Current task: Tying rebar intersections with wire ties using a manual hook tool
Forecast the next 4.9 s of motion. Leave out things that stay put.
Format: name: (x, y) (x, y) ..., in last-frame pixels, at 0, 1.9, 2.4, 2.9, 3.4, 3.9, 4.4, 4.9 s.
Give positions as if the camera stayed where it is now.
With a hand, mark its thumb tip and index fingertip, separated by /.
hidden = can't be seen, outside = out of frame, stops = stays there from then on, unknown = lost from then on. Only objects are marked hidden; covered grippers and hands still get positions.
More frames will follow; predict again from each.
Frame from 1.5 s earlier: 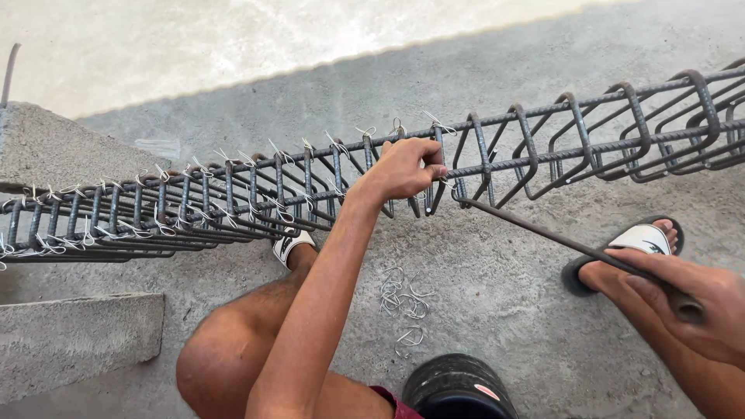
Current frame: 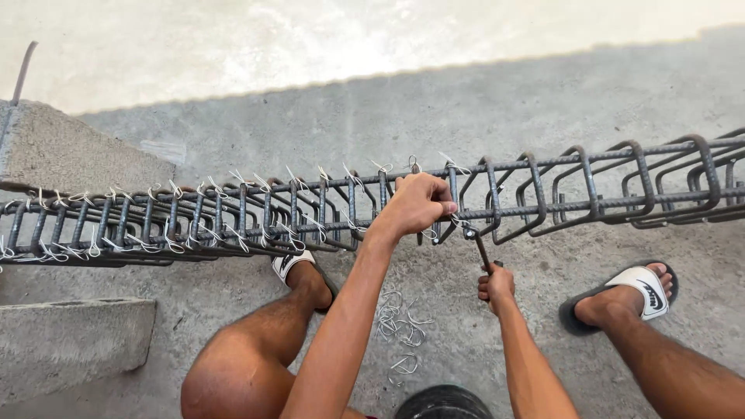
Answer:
metal rebar hook tool: (484, 255) (711, 137) (619, 170) (608, 172) (611, 172) (608, 177) (563, 163) (540, 166)
left hand: (453, 207)/(452, 208) (490, 202)/(468, 180) (491, 202)/(465, 201) (505, 215)/(466, 204) (495, 210)/(465, 206) (470, 211)/(459, 189) (476, 214)/(457, 194) (482, 200)/(464, 195)
right hand: (487, 260)/(486, 264) outside (652, 202)/(672, 222) (649, 208)/(661, 220) (658, 216)/(660, 221) (659, 226)/(658, 229) (616, 229)/(578, 193) (590, 230)/(558, 200)

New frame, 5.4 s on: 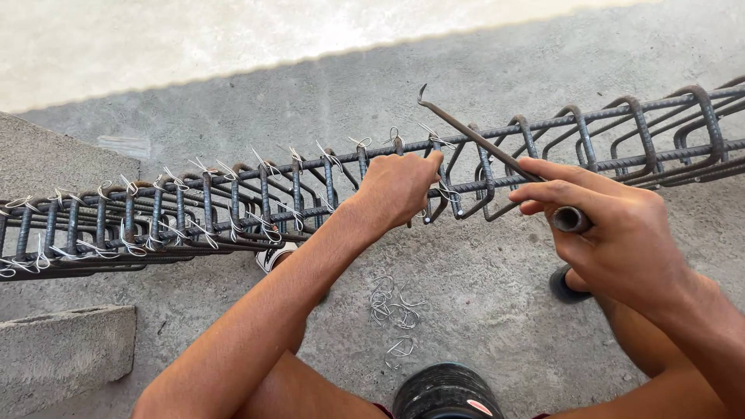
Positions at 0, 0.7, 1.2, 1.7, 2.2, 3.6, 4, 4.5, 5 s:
metal rebar hook tool: (495, 151) (517, 175) (506, 190) (534, 181) (533, 171) (507, 191) (507, 175) (521, 156) (537, 154)
left hand: (432, 179)/(421, 173) (444, 206)/(436, 178) (404, 167)/(414, 165) (393, 159)/(401, 152) (429, 195)/(422, 190) (450, 200)/(457, 202) (479, 215)/(457, 194) (478, 199)/(457, 180) (420, 176)/(409, 173)
right hand: (564, 226)/(522, 200) (585, 254)/(546, 223) (556, 259)/(534, 202) (584, 256)/(565, 198) (583, 239)/(562, 183) (550, 254)/(531, 207) (545, 243)/(533, 190) (559, 219)/(543, 169) (577, 220)/(563, 168)

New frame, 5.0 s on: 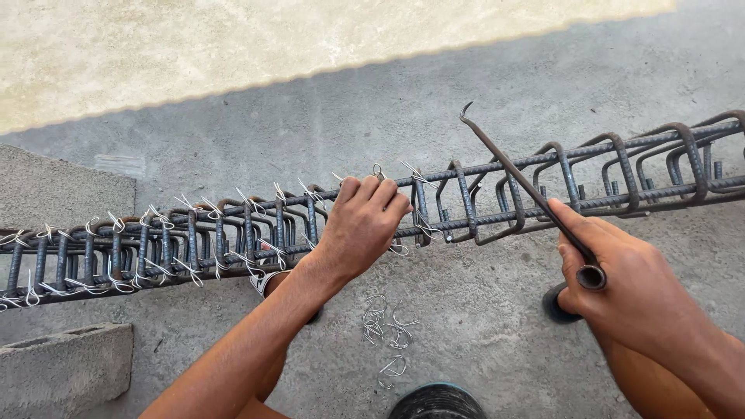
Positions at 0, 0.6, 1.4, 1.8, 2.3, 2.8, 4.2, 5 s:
metal rebar hook tool: (527, 187) (519, 231) (501, 234) (495, 234) (495, 234) (495, 232) (456, 221) (419, 167)
left hand: (408, 206)/(396, 203) (431, 243)/(412, 224) (426, 234)/(415, 233) (408, 230)/(422, 230) (417, 227)/(422, 234) (414, 223)/(426, 230) (404, 219)/(415, 219) (403, 208)/(410, 208)
right hand: (567, 260)/(554, 204) (567, 312)/(550, 253) (548, 313)/(530, 254) (543, 314)/(524, 254) (542, 311)/(522, 255) (541, 310)/(523, 254) (499, 287)/(472, 236) (436, 233)/(446, 219)

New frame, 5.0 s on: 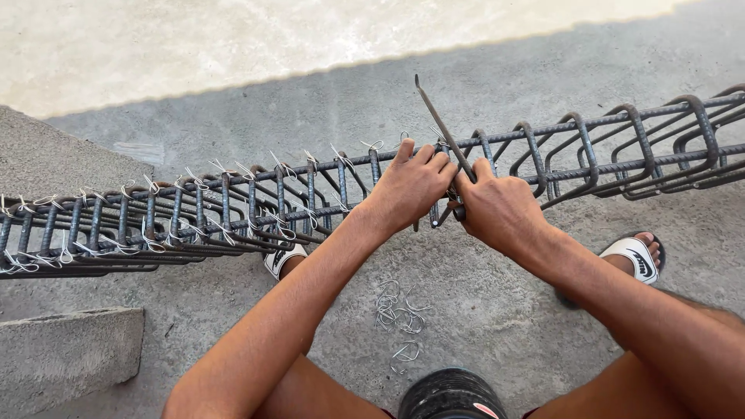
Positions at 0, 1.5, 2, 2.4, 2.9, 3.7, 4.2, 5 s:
metal rebar hook tool: (447, 137) (455, 135) (455, 162) (463, 167) (463, 166) (488, 138) (465, 150) (460, 164)
left hand: (432, 175)/(439, 174) (445, 187)/(438, 172) (443, 198)/(427, 186) (451, 208)/(429, 191) (447, 207)/(430, 187) (451, 207)/(433, 187) stops
right hand: (462, 202)/(472, 187) (465, 192)/(469, 172) (497, 205)/(467, 182) (500, 204)/(475, 187) (508, 212)/(470, 184) (527, 185)/(501, 161) (509, 200)/(482, 172) (504, 211)/(473, 187)

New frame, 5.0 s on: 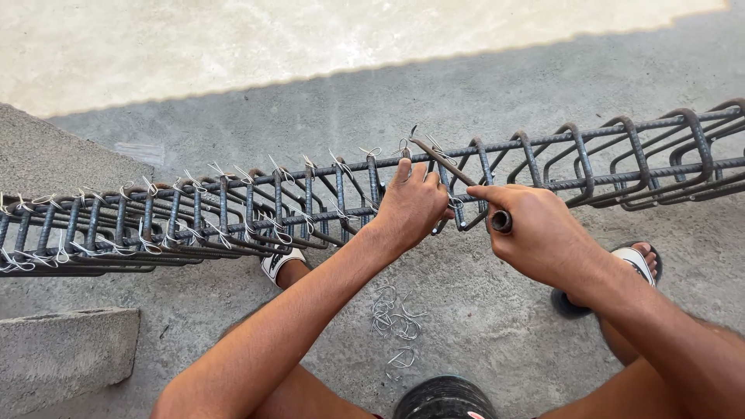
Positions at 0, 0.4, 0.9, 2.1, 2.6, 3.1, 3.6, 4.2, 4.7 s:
metal rebar hook tool: (456, 172) (450, 175) (470, 156) (466, 168) (569, 158) (533, 245) (481, 223) (461, 207) (479, 192)
bent silver wire tie: hidden hidden hidden hidden hidden hidden hidden (448, 299) (467, 264)
left hand: (452, 217)/(428, 195) (452, 216)/(429, 194) (447, 214)/(427, 198) (449, 216)/(426, 194) (383, 323)/(375, 319) (276, 262)/(282, 265) (285, 269)/(289, 277) (444, 300)/(438, 283) (467, 275)/(439, 232)
right hand: (499, 220)/(469, 195) (492, 226)/(458, 203) (508, 205)/(485, 176) (512, 216)/(482, 196) (619, 224)/(595, 197) (585, 301)/(560, 276) (533, 279)/(500, 249) (513, 269)/(473, 228) (527, 250)/(492, 221)

